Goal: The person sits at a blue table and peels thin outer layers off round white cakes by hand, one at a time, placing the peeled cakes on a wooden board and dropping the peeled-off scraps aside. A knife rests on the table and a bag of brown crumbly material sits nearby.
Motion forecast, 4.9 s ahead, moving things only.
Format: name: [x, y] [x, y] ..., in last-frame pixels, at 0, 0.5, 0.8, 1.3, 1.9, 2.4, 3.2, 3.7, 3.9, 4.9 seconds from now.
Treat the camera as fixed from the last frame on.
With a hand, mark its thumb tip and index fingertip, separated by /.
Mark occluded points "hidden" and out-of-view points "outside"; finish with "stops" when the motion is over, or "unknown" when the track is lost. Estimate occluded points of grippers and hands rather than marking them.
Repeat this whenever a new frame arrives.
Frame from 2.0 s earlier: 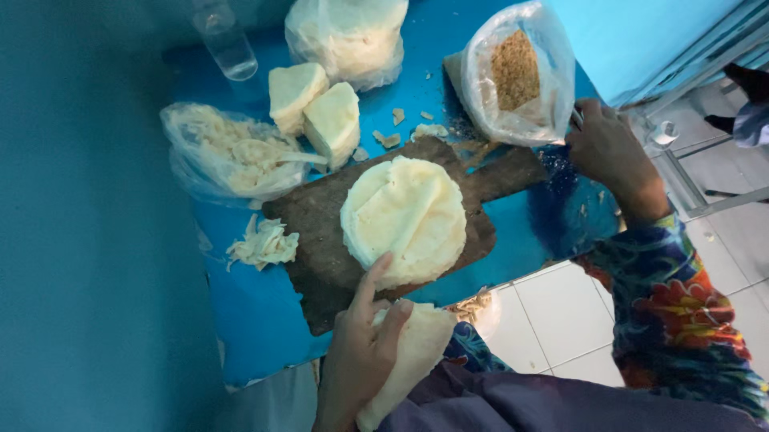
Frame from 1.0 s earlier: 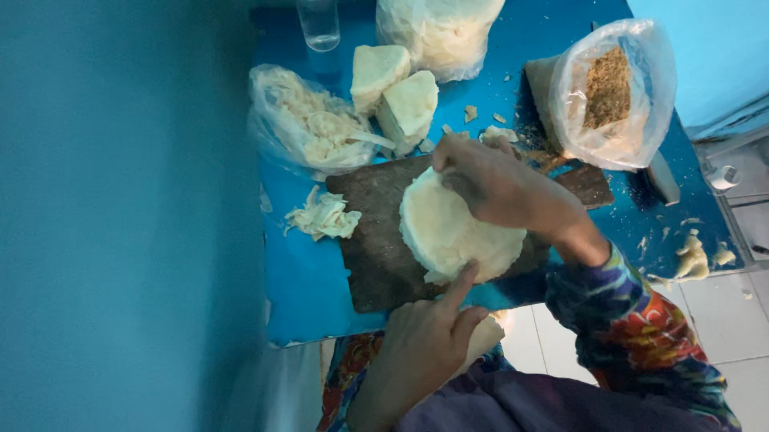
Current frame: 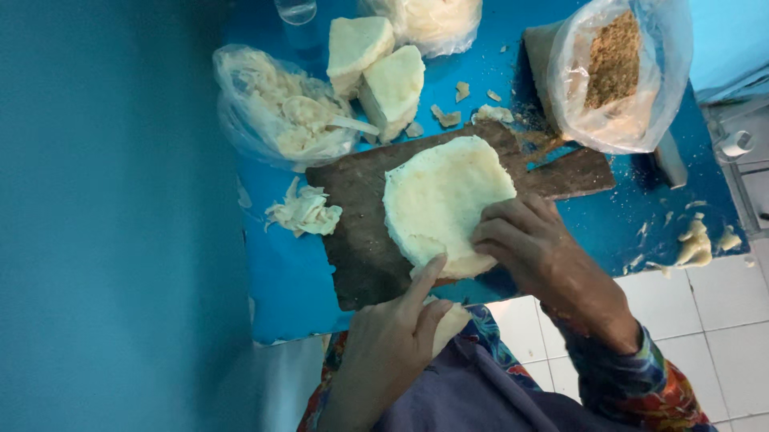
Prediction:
stack of thin round white wrappers: [448, 324] [453, 327] [453, 326] [454, 325] [443, 286] [457, 230] [447, 222] [446, 229] [443, 266] [287, 294]
thin round white wrapper: [448, 205] [450, 206] [452, 205] [455, 207] [496, 195] [496, 195] [496, 195] [496, 195] [496, 195] hidden
thin round white wrapper: hidden hidden hidden hidden hidden hidden hidden [468, 229] [498, 237] [444, 207]
left hand: [445, 304]/[439, 254] [448, 301]/[442, 255] [449, 303]/[441, 256] [447, 304]/[438, 268] [367, 241]/[390, 218] [381, 259]/[419, 223] [453, 275]/[455, 241] [459, 279]/[452, 234] [430, 281]/[432, 246] [233, 346]/[240, 282]
right hand: [488, 259]/[481, 244] [494, 262]/[479, 244] [499, 256]/[476, 237] [505, 267]/[481, 252] [482, 281]/[478, 216] [503, 217]/[531, 156] [488, 277]/[486, 275] [475, 281]/[481, 254] [516, 225]/[520, 205] [489, 172]/[487, 161]

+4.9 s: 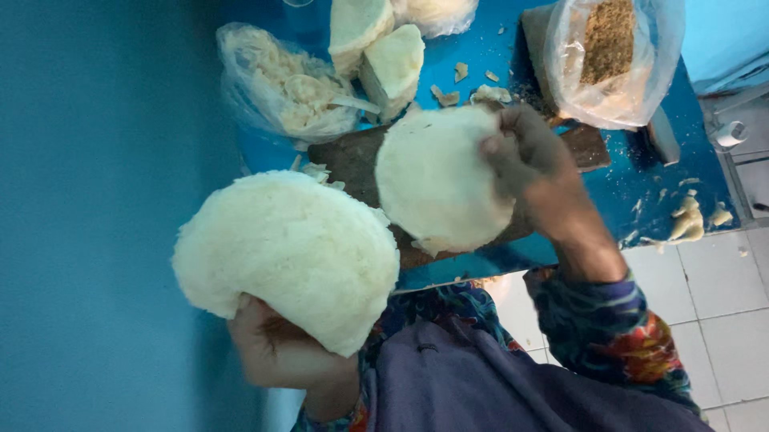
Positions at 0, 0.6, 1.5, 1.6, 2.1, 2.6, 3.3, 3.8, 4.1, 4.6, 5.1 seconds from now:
stack of thin round white wrappers: [291, 254] [322, 242] [427, 205] [431, 205] [439, 240] [409, 246] [291, 268] [323, 259] [334, 256] [370, 243] [425, 209]
thin round white wrapper: [442, 178] [454, 182] [480, 163] [480, 163] [480, 163] [480, 163] hidden hidden hidden hidden hidden
thin round white wrapper: hidden hidden hidden hidden [493, 224] [551, 191] [447, 182] [454, 178] [456, 173] [470, 172] [470, 172]
left hand: [239, 298]/[245, 243] [272, 273]/[282, 225] [392, 253]/[419, 224] [396, 256]/[419, 224] [449, 245]/[438, 212] [362, 257]/[354, 230] [242, 294]/[251, 242] [275, 275]/[284, 226] [289, 271]/[293, 225] [341, 252]/[348, 224] [396, 247]/[422, 214]
right hand: [486, 144]/[484, 135] [501, 172]/[508, 156] [458, 277]/[467, 254] [466, 272]/[473, 253] [532, 196]/[519, 196] [583, 161]/[576, 144] [489, 155]/[478, 142] [499, 179]/[518, 135] [472, 244]/[466, 233] [487, 240]/[486, 203] [454, 286]/[471, 254]

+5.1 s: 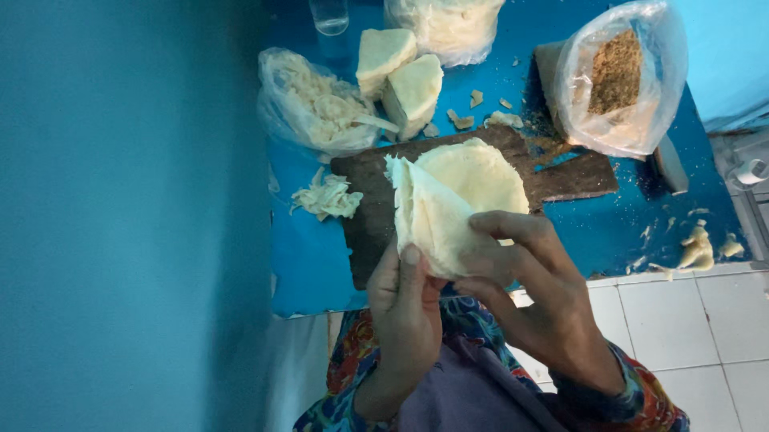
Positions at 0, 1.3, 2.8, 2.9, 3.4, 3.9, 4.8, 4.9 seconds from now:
stack of thin round white wrappers: [435, 218] [438, 219] [278, 265] [295, 261] [332, 252] [431, 226] [434, 224] [434, 231]
thin round white wrapper: hidden hidden [520, 200] [469, 196] [459, 200] [478, 180] stops
left hand: [406, 252]/[432, 224] [460, 284]/[437, 220] [248, 310]/[234, 267] [259, 305]/[241, 261] [302, 282]/[286, 239] [419, 258]/[419, 221] [448, 269]/[430, 221] [441, 260]/[420, 221]
right hand: [459, 291]/[475, 261] [472, 274]/[479, 251] [550, 167]/[526, 150] [513, 162]/[495, 148] [490, 177]/[494, 156] [453, 306]/[467, 248] [483, 262]/[484, 260] [498, 245]/[498, 239]

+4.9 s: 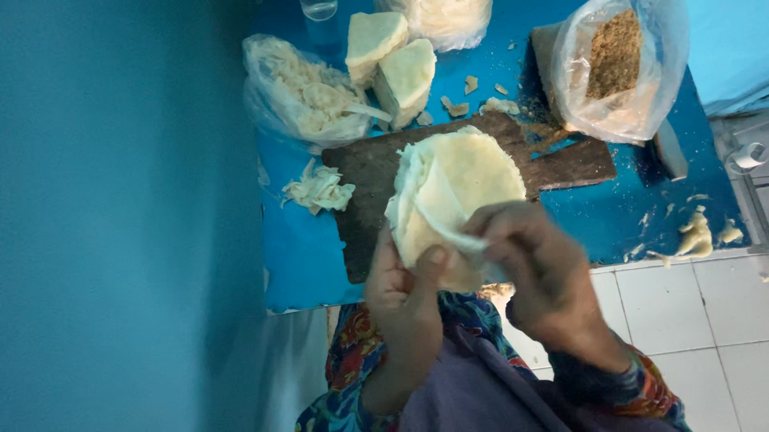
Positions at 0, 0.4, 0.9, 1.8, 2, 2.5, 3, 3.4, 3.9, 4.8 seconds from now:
stack of thin round white wrappers: [429, 222] [431, 235] [430, 223] [274, 259] [280, 264] [303, 256] [327, 253] [421, 226] [429, 219] [428, 217]
thin round white wrapper: hidden hidden hidden [493, 183] [449, 190] [455, 187] [462, 180] stops
left hand: [437, 252]/[415, 212] [431, 261]/[398, 216] [441, 251]/[422, 213] [244, 296]/[231, 254] [247, 289]/[235, 250] [271, 281]/[265, 238] [302, 268]/[298, 235] [399, 252]/[410, 223] [412, 258]/[414, 213] [447, 268]/[439, 223]
right hand: [496, 236]/[495, 230] [460, 269]/[457, 201] [450, 283]/[459, 199] [554, 164]/[533, 143] [500, 171]/[484, 150] [504, 170]/[491, 140] [556, 180]/[564, 137] [443, 295]/[455, 237] [459, 279]/[462, 259] [463, 276]/[463, 270]

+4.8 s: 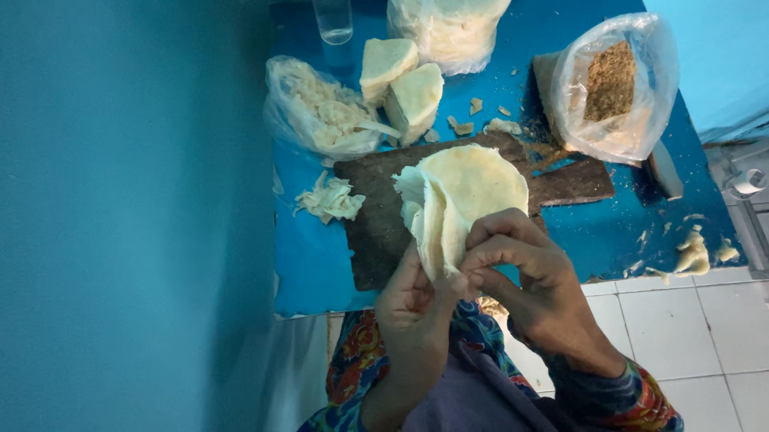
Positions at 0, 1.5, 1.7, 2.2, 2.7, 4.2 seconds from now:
stack of thin round white wrappers: [435, 226] [428, 252] [424, 244] [415, 246] [412, 248] [416, 270]
left hand: [453, 273]/[445, 231] [409, 275]/[414, 244] [433, 281]/[434, 251] [440, 283]/[440, 277] [447, 294]/[442, 278] [393, 282]/[381, 246]
right hand: [468, 282]/[468, 276] [472, 306]/[471, 263] [453, 294]/[460, 261] [452, 283]/[466, 259] [452, 287]/[462, 268] [489, 240]/[487, 225]

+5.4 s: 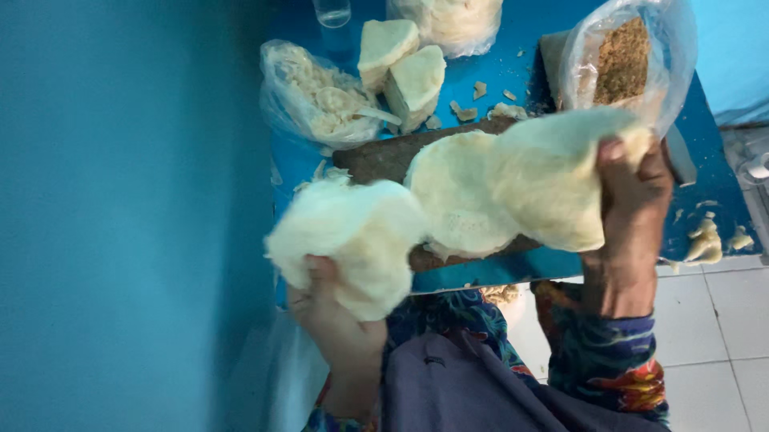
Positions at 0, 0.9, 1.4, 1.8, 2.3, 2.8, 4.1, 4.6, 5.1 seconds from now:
stack of thin round white wrappers: [348, 242] [332, 233] stops
thin round white wrapper: [562, 174] [543, 207] [501, 257] [507, 232] [482, 229] [465, 226] [501, 259] [505, 238] [492, 237]
left hand: [315, 258]/[314, 232] [492, 305]/[461, 244] [447, 234]/[480, 240] [454, 249]/[485, 229] [463, 247]/[472, 243] [461, 243]/[470, 241] [503, 273]/[489, 261] [491, 265]/[487, 259] [485, 266]/[484, 266]
right hand: [616, 139]/[612, 123] [553, 186]/[546, 147] [516, 253]/[521, 181] [535, 215]/[545, 198] [512, 225]/[513, 209] [503, 248]/[497, 239] [521, 258]/[512, 254] [505, 265]/[508, 256] [491, 278]/[497, 253]

